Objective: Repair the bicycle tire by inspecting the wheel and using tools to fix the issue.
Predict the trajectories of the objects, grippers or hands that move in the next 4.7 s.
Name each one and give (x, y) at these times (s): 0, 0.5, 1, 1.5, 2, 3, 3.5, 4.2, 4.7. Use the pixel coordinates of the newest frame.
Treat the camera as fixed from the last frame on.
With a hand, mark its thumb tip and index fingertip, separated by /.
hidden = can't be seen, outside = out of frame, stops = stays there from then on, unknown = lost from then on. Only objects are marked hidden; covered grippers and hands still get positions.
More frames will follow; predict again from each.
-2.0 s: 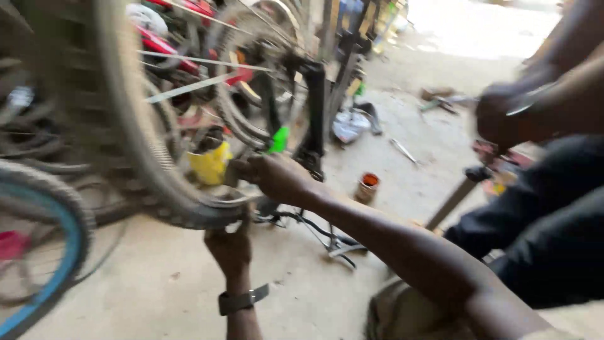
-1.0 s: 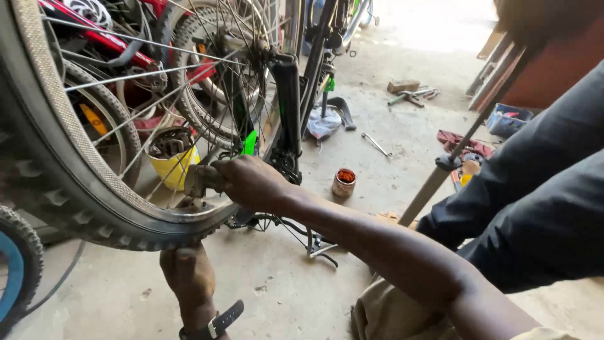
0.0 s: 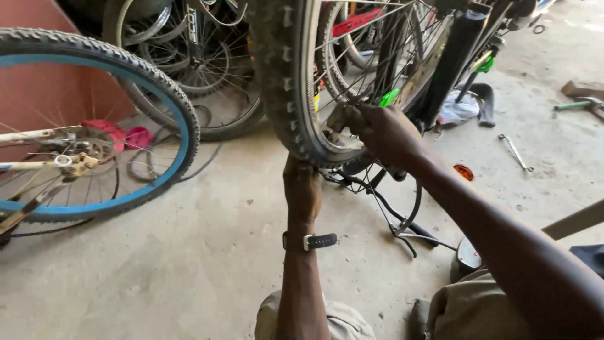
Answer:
metal pump hose nozzle: (340, 118) (343, 120) (347, 123) (350, 124) (346, 126) (349, 124) (356, 123) stops
left hand: (312, 166)/(311, 147) (335, 154)/(296, 139) (349, 162)/(311, 146) (356, 160)/(325, 149) (349, 158)/(316, 156) (359, 160)/(345, 160) (360, 160)/(344, 160) (358, 163)/(344, 155) (359, 162)/(349, 152)
right hand: (347, 114)/(353, 130) (351, 118)/(358, 135) (356, 118)/(361, 137) (354, 115)/(367, 135) (352, 120)/(359, 128) (357, 118)/(362, 131) (357, 117)/(378, 140) (360, 116)/(374, 139) (361, 116)/(379, 139)

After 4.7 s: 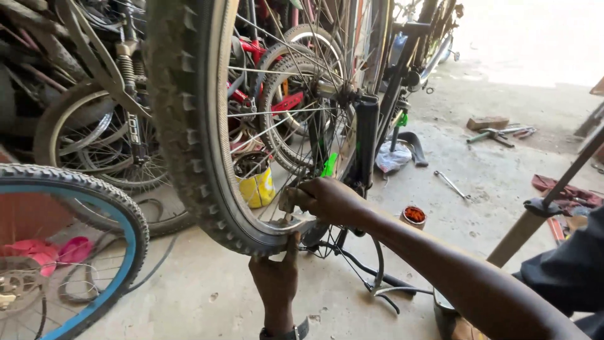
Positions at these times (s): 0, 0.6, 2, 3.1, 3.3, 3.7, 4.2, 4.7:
left hand: (298, 234)/(287, 226) (279, 231)/(250, 234) (245, 238)/(251, 235) (284, 237)/(245, 221) (298, 234)/(266, 226) (295, 233)/(268, 229) (303, 233)/(291, 230) (310, 224)/(288, 224)

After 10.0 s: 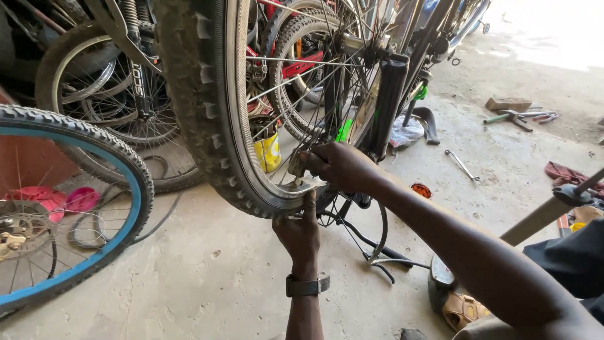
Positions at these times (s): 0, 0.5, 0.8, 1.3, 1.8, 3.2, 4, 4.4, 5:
left hand: (318, 192)/(305, 194) (320, 192)/(300, 189) (321, 194)/(299, 185) (321, 193)/(292, 182) (319, 192)/(295, 183) (317, 192)/(296, 184) (303, 202)/(272, 192) (317, 200)/(288, 193) (316, 196)/(290, 198)

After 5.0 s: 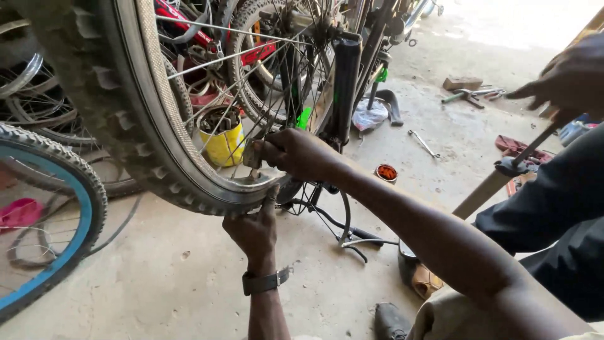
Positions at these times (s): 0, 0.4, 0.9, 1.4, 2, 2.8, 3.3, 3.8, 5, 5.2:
left hand: (278, 183)/(251, 187) (255, 197)/(253, 192) (257, 200)/(241, 196) (269, 191)/(249, 191) (270, 190)/(246, 193) (268, 193)/(245, 191) (268, 190)/(248, 188) (281, 185)/(264, 185) (285, 185)/(266, 185) (286, 184)/(266, 184)

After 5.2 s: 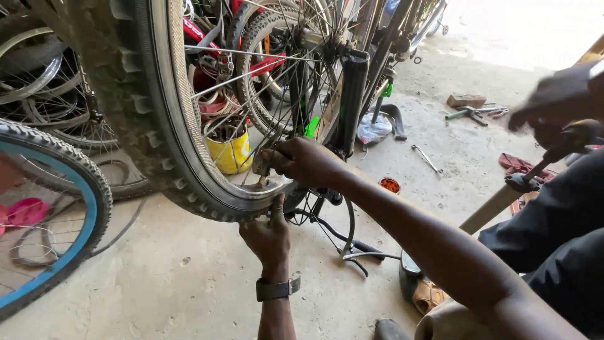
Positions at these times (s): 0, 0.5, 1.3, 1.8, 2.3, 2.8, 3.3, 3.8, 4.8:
left hand: (282, 194)/(263, 193) (282, 196)/(259, 194) (284, 195)/(269, 194) (283, 197)/(265, 196) (279, 197)/(253, 194) (281, 193)/(252, 193) (285, 196)/(262, 196) (278, 194)/(265, 193) (279, 196)/(253, 201)

